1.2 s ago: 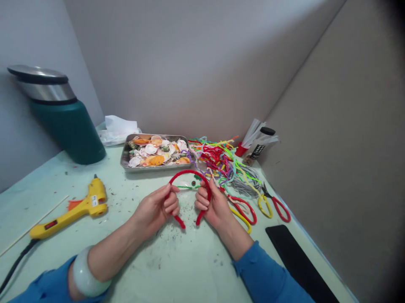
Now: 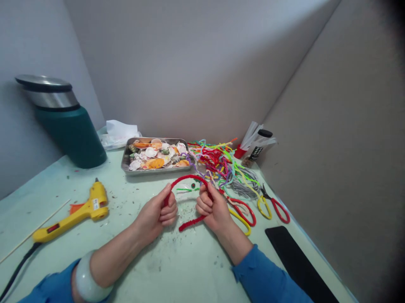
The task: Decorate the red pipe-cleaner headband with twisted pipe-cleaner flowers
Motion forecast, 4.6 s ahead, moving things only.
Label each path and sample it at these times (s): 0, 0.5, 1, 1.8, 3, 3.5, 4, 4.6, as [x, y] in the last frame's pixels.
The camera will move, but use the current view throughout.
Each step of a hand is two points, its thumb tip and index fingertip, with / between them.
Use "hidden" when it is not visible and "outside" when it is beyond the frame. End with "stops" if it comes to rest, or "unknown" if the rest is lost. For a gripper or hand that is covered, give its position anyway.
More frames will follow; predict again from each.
red pipe-cleaner headband: [189, 177] [188, 180] [186, 189] [188, 197] [182, 205] stops
small dark green pipe-cleaner flower: [193, 185] [193, 185] [193, 185] [193, 185] [182, 194] stops
left hand: [171, 185]/[170, 205] [173, 188]/[177, 197] [176, 191]/[181, 199] [184, 197]/[185, 200] [183, 197]/[185, 196] [182, 197]/[184, 197] [184, 198]/[184, 195] [183, 198]/[180, 195]
right hand: [208, 182]/[202, 189] [205, 184]/[199, 188] [197, 190]/[193, 196] [200, 184]/[197, 185] [186, 199]/[182, 194] [185, 200]/[181, 195] [186, 201]/[182, 198] [186, 201]/[183, 199]

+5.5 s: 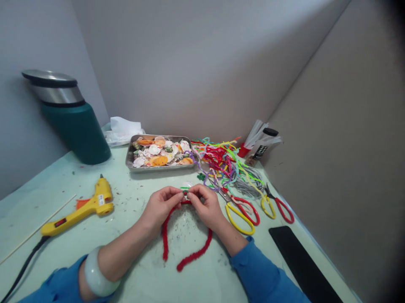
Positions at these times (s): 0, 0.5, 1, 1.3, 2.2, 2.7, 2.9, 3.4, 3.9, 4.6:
left hand: [186, 194]/[184, 195] [186, 194]/[184, 195] [188, 196]/[186, 195] [186, 198]/[186, 197] [184, 190]/[185, 196] [71, 230]/[59, 218] [61, 239]/[61, 223] [71, 237]/[65, 221] [85, 226]/[76, 231] [194, 191]/[194, 189]

